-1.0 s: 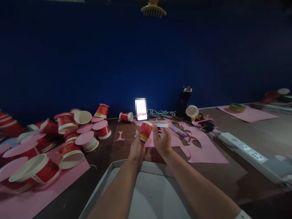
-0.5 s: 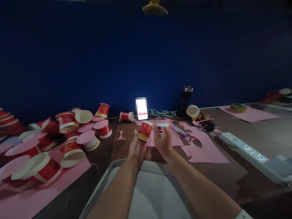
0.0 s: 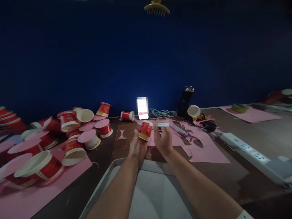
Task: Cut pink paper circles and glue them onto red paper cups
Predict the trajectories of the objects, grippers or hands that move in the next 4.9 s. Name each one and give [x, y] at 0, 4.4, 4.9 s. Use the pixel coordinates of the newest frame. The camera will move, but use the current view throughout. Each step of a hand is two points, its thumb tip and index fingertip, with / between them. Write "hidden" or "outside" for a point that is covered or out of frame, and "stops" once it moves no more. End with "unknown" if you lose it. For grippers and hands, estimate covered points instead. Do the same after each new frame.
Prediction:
left hand: [137, 128]/[142, 123] [134, 127]/[142, 124] [142, 128]/[148, 126]
right hand: [155, 125]/[153, 124] [154, 126]/[152, 124] [160, 121]/[156, 119]

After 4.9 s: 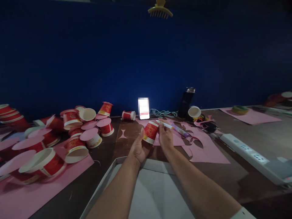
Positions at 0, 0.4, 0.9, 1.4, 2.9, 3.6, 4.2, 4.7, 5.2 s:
red paper cup: [151, 132] [150, 133] [144, 133] stops
white glue pen with orange end: [166, 125] [165, 125] [160, 128] stops
left hand: [144, 128]/[149, 126] [154, 134]/[152, 129] [144, 131]/[143, 129] [146, 131]/[144, 128] [144, 131]/[143, 129] stops
right hand: [161, 121]/[158, 119] [159, 122]/[157, 119] [152, 129]/[149, 126] stops

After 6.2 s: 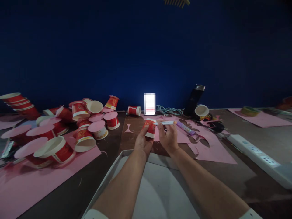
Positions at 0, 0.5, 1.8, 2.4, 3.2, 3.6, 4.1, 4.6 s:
white glue pen with orange end: [167, 122] [167, 122] [167, 124] [166, 123] [166, 123] [166, 123] [168, 124] [161, 127]
right hand: [159, 124]/[157, 124] [159, 124]/[157, 125] [159, 124]/[157, 121] [158, 125]/[156, 125] [158, 124]/[156, 123] [158, 124]/[156, 123] [164, 120]/[163, 117] [155, 123]/[155, 121]

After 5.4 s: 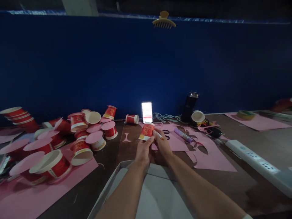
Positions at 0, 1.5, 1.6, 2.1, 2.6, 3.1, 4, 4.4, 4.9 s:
white glue pen with orange end: [159, 134] [160, 135] [160, 135] [159, 135] [159, 134] [159, 134] [162, 133] stops
right hand: [154, 131]/[153, 128] [153, 136]/[150, 133] [153, 136]/[150, 133] [153, 135]/[150, 133] [152, 135]/[151, 133] [152, 136]/[150, 134] [155, 134]/[153, 132] stops

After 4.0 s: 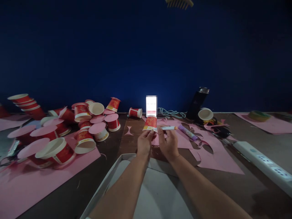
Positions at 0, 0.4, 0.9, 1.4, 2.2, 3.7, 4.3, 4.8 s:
red paper cup: [151, 124] [150, 124] [151, 124] [151, 123] [151, 123] [157, 124] stops
left hand: [154, 130]/[156, 131] [154, 130]/[154, 131] [154, 129]/[154, 131] [150, 129]/[149, 130] [151, 130]/[150, 129] [153, 131]/[153, 130] [164, 135]/[165, 134] [163, 135]/[165, 139]
right hand: [159, 129]/[157, 127] [161, 127]/[160, 128] [159, 128]/[158, 128] [161, 128]/[159, 126] [160, 128]/[159, 127] [163, 123]/[159, 124] [165, 122]/[158, 123] [166, 122]/[159, 124]

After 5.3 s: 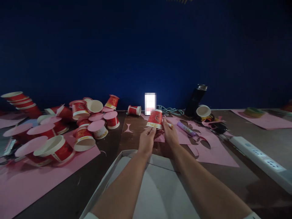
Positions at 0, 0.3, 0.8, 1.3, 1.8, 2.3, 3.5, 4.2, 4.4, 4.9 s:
red paper cup: [155, 119] [149, 119] [150, 119] stops
white glue pen with orange end: [171, 124] [172, 124] [166, 125] [164, 126] [163, 127] [162, 127] [163, 126] [165, 126] [168, 125] [164, 126]
left hand: [157, 127]/[159, 128] [151, 124]/[151, 126] [152, 125]/[154, 126] [154, 126]/[155, 128] [154, 129]/[156, 131] [152, 131]/[156, 134] [153, 135]/[155, 138] [153, 134]/[156, 138] [154, 130]/[156, 134] [153, 131]/[155, 135]

